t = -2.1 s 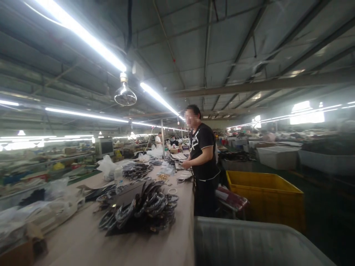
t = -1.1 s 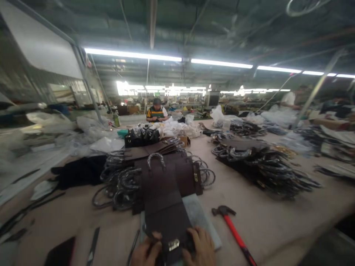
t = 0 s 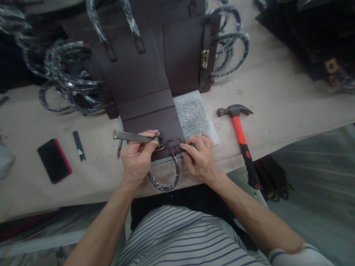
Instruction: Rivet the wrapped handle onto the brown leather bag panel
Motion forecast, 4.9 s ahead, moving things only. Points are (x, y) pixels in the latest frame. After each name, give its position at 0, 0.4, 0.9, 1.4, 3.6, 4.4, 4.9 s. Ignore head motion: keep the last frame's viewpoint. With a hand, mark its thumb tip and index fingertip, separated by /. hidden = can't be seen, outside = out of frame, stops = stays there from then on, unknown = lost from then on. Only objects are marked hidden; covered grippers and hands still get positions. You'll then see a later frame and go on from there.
red and black claw hammer: (242, 140) (242, 140) (242, 140) (242, 140) (249, 155) hidden (252, 188)
silver two-pronged punch: (136, 137) (145, 140) (155, 140) (159, 144) (166, 149) (175, 139) (175, 141)
left hand: (158, 139)/(156, 137) (165, 142)/(163, 139) (172, 143)/(171, 139) (174, 145)/(173, 141) (191, 137)/(190, 133) (178, 143)/(181, 143) (178, 144)/(181, 144)
right hand: (185, 154)/(181, 147) (184, 157)/(177, 151) (187, 158)/(177, 152) (188, 158)/(178, 153) (239, 162)/(242, 160) unknown

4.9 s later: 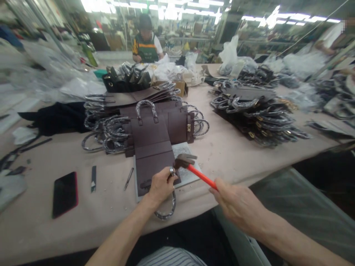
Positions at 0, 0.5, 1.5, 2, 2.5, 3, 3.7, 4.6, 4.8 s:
red and black claw hammer: (210, 183) (216, 167) (211, 167) stops
silver two-pronged punch: (172, 172) (175, 172) (107, 179) (109, 184) stops
left hand: (174, 176)/(176, 176) (175, 176)/(177, 177) (113, 183)/(107, 193) (150, 186)/(150, 184) (142, 189)/(148, 188) (138, 193)/(149, 189) (144, 191)/(153, 189) (100, 183)/(100, 183) (106, 181)/(102, 184)
right hand: (215, 189)/(222, 198) (216, 169)/(215, 174) (181, 185)/(175, 176) (165, 181)/(164, 178) (167, 179)/(165, 180) (172, 185)/(170, 187) (169, 189)/(163, 185) (166, 188)/(161, 187) (167, 188)/(161, 186)

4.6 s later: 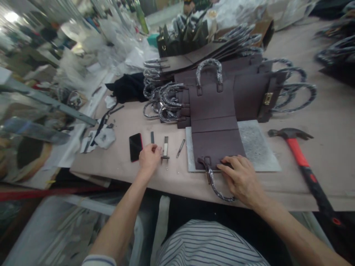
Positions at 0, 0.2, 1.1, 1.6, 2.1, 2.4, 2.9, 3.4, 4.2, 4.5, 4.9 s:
red and black claw hammer: (302, 164) (302, 164) (302, 164) (302, 164) (302, 164) (302, 164) (302, 164) (302, 164) (304, 167) (308, 167) (308, 177)
flat dark steel chisel: (153, 140) (153, 140) (153, 140) (160, 138) (197, 148) (207, 153) (208, 154) (212, 156) (217, 157) (218, 157) (220, 159)
left hand: (160, 148)/(159, 147) (164, 147)/(161, 149) (156, 145)/(152, 143) (162, 140)/(161, 144) (208, 154)/(201, 148) (213, 158)/(213, 154) (213, 158)/(214, 155) (215, 158)/(217, 158) (219, 160)/(220, 159) stops
right hand: (225, 171)/(217, 167) (225, 170)/(218, 167) (224, 169)/(218, 165) (224, 169)/(217, 165) (228, 175)/(217, 167) (229, 175)/(218, 168) (228, 175)/(218, 168) (229, 176)/(219, 169) (300, 175)/(304, 169) (299, 170)/(300, 171) (312, 184)/(320, 197)

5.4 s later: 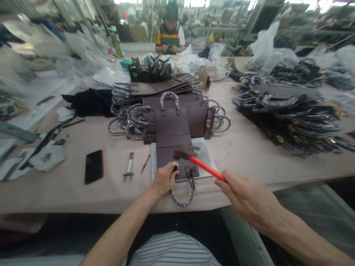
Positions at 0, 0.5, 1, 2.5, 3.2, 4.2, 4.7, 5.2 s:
red and black claw hammer: (216, 174) (230, 164) (227, 167) stops
flat dark steel chisel: (176, 166) (175, 165) (174, 166) (169, 164) (169, 165) (165, 165) stops
left hand: (176, 168)/(178, 167) (176, 169)/(178, 167) (177, 168)/(178, 167) (174, 165)/(174, 163) (174, 165)/(175, 164) (171, 165)/(171, 163) stops
right hand: (219, 178)/(226, 188) (227, 167)/(232, 178) (195, 170)/(194, 162) (186, 176)/(182, 171) (186, 178)/(179, 168) (187, 178)/(185, 174) stops

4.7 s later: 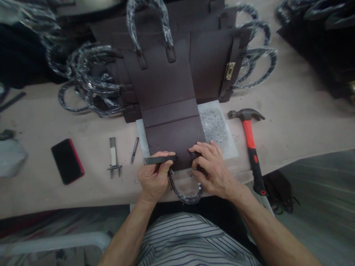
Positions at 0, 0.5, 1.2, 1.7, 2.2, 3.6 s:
red and black claw hammer: (251, 146) (251, 146) (251, 146) (251, 146) (251, 146) (300, 166)
flat dark steel chisel: (160, 160) (158, 159) (169, 159) (170, 159) (170, 160) (185, 156)
left hand: (170, 159)/(170, 155) (168, 159)/(167, 156) (177, 159)/(178, 156) (178, 159)/(178, 156) (179, 159)/(179, 156) (184, 160)/(187, 157)
right hand: (195, 170)/(194, 170) (196, 171)/(194, 168) (196, 171)/(194, 169) (196, 172)/(195, 169) (196, 172)/(195, 169) (284, 188)/(276, 192)

